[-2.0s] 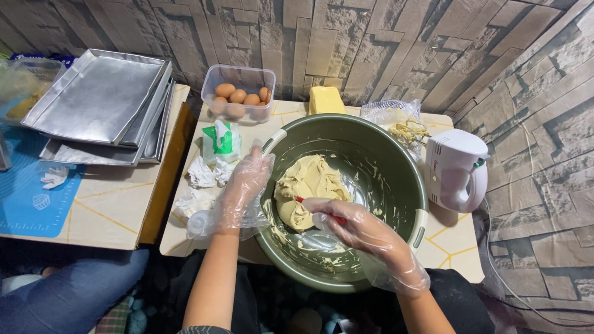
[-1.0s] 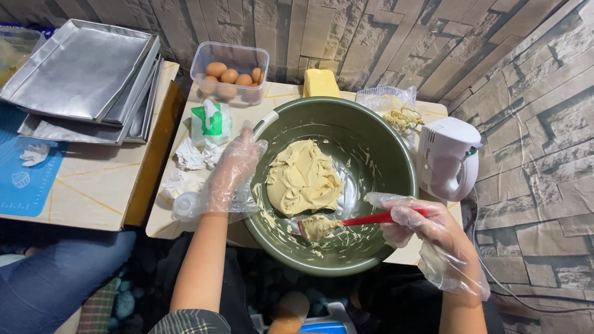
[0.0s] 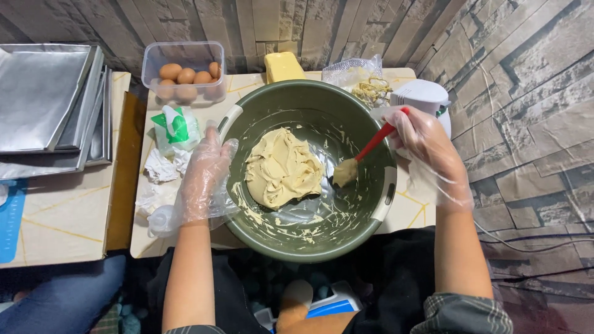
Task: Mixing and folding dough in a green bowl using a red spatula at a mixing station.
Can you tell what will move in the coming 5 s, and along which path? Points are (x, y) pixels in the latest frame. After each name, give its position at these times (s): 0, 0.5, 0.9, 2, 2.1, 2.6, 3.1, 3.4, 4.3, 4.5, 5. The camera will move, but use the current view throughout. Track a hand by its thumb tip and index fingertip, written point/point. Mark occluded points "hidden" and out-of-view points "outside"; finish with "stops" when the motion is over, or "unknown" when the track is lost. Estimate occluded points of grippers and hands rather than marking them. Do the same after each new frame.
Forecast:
red spatula: (369, 148) (333, 163) (326, 166) (300, 192) (299, 195) (309, 202) (309, 205) (297, 196) (294, 169) (293, 174) (303, 169)
left hand: (233, 142)/(219, 137) (228, 144)/(216, 137) (230, 144)/(213, 135) (232, 148)/(215, 139) (231, 145)/(208, 133) (236, 148)/(212, 137) (237, 147)/(213, 136) (235, 147)/(213, 135) (237, 146)/(213, 137) stops
right hand: (390, 115)/(382, 129) (329, 119)/(330, 132) (338, 122)/(332, 144) (327, 159)/(318, 176) (327, 167)/(319, 183) (330, 208)/(333, 203) (336, 207)/(331, 199) (315, 203)/(314, 198) (306, 176)/(293, 170) (305, 185)/(292, 174) (316, 180)/(304, 165)

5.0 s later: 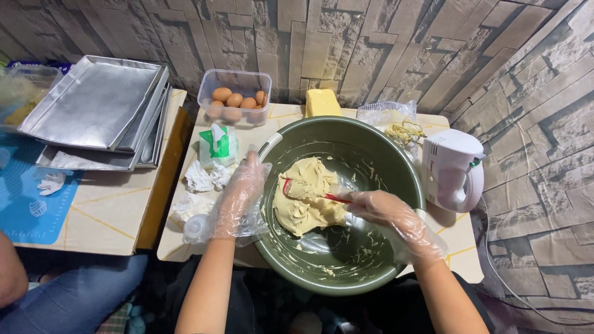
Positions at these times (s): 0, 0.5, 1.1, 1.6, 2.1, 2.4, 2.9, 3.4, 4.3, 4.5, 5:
red spatula: (332, 198) (364, 184) (355, 187) (352, 187) (350, 187) (350, 186) (343, 187) (353, 184) (332, 183) (324, 191) (328, 195)
left hand: (272, 167)/(254, 158) (270, 174)/(253, 164) (278, 174)/(282, 144) (292, 177)/(296, 145) (290, 177)/(292, 142) (302, 167)/(285, 141) (246, 146)/(281, 140) (240, 142)/(276, 138) (234, 142)/(271, 135) (233, 142)/(268, 133) (241, 147)/(266, 135)
right hand: (344, 210)/(333, 194) (376, 203)/(373, 187) (359, 200)/(359, 181) (357, 201)/(352, 180) (350, 202)/(350, 186) (349, 203)/(353, 191) (341, 205)/(348, 192) (351, 204)/(351, 187) (331, 200)/(323, 178) (335, 208)/(323, 190) (323, 205)/(326, 197)

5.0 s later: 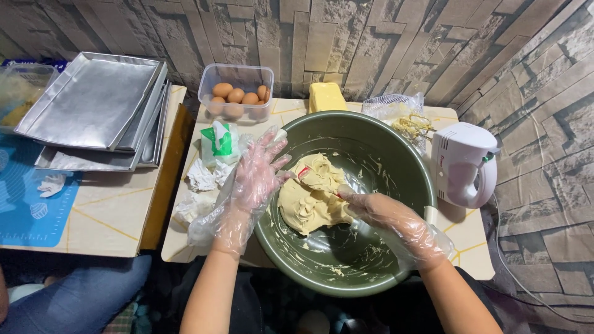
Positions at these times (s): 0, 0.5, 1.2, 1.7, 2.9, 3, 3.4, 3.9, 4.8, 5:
red spatula: (339, 195) (367, 185) (332, 197) (343, 211) (348, 207) (351, 194) (316, 187) (323, 205) (318, 196) (324, 197)
pale yellow dough: (315, 194) (317, 194) (314, 193) (315, 195) (316, 198) (315, 198) (304, 200) (294, 201) stops
left hand: (247, 146)/(272, 133) (247, 149)/(269, 131) (272, 159)/(284, 142) (262, 146)/(280, 137) (270, 153)/(283, 143) (270, 150)/(286, 141) (267, 142)/(284, 136) stops
right hand: (335, 206)/(336, 196) (385, 178)/(377, 185) (344, 220)/(337, 208) (360, 224)/(350, 212) (352, 186)/(365, 214) (358, 174)/(361, 194) (314, 182)/(316, 195) (327, 208)/(329, 214) (330, 177)/(327, 183) (326, 173)/(329, 183)

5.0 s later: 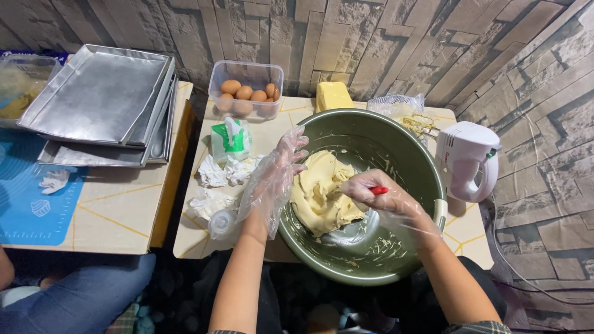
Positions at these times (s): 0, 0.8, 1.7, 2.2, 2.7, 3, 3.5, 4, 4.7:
red spatula: (351, 189) (338, 169) (336, 150) (323, 144) (327, 149) (328, 135) (322, 149) (337, 149) (323, 162)
left hand: (287, 137)/(300, 133) (286, 134)/(301, 132) (274, 132)/(290, 125) (265, 131)/(281, 123) (268, 129)/(284, 124) (269, 129)/(285, 124) (269, 129)/(285, 125) (271, 129)/(286, 126) (265, 129)/(281, 125)
right hand: (354, 166)/(355, 176) (344, 164)/(328, 161) (347, 104)/(343, 126) (328, 99)/(325, 131) (335, 89)/(339, 130) (335, 75)/(343, 117) (336, 90)/(342, 128) (345, 92)/(343, 123) (318, 125)/(328, 155)

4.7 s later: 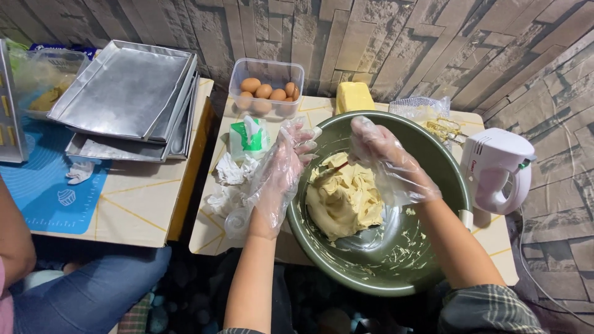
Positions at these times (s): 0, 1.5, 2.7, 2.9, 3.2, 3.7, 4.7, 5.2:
red spatula: (345, 164) (348, 168) (349, 198) (363, 193) (389, 155) (391, 141) (365, 160) (370, 173)
green mixing bowl: (378, 203) (379, 202) (377, 202) (377, 202) (378, 202) (375, 202) (368, 209) (366, 209)
left hand: (286, 127)/(302, 124) (288, 126)/(304, 125) (287, 127)/(304, 125) (289, 128)/(305, 125) (298, 132)/(314, 128) (300, 131)/(318, 131) (299, 138)/(313, 135) (297, 136)/(310, 134)
right hand: (343, 126)/(352, 158) (350, 152)/(360, 175) (345, 207)/(362, 218) (360, 195)/(375, 216) (403, 133)/(401, 155) (423, 115)/(415, 132) (387, 126)/(393, 150) (379, 155)/(381, 172)

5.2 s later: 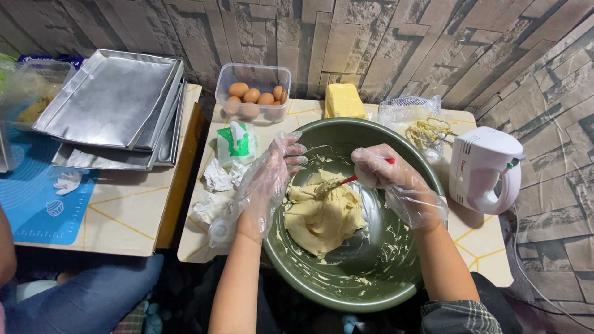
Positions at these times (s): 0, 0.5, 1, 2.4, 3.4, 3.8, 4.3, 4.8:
red spatula: (350, 179) (355, 180) (368, 163) (369, 196) (372, 178) (348, 211) (339, 212) (402, 187)
green mixing bowl: (354, 213) (356, 211) (355, 212) (356, 217) (348, 201) (346, 200) (342, 200) (341, 201)
pale yellow dough: (323, 212) (330, 211) (336, 211) (338, 216) (333, 203) (330, 205) (324, 204) (337, 213)
left hand: (281, 141)/(295, 139) (280, 144)/(296, 139) (264, 138)/(279, 134) (304, 169)/(299, 156) (292, 160)/(275, 143) stops
right hand: (358, 160)/(361, 177) (338, 175)/(353, 190) (378, 150)/(384, 175) (367, 187)/(375, 204) (367, 164)/(375, 185) (339, 205)/(353, 226) (343, 204)/(341, 210) (416, 173)/(426, 202)

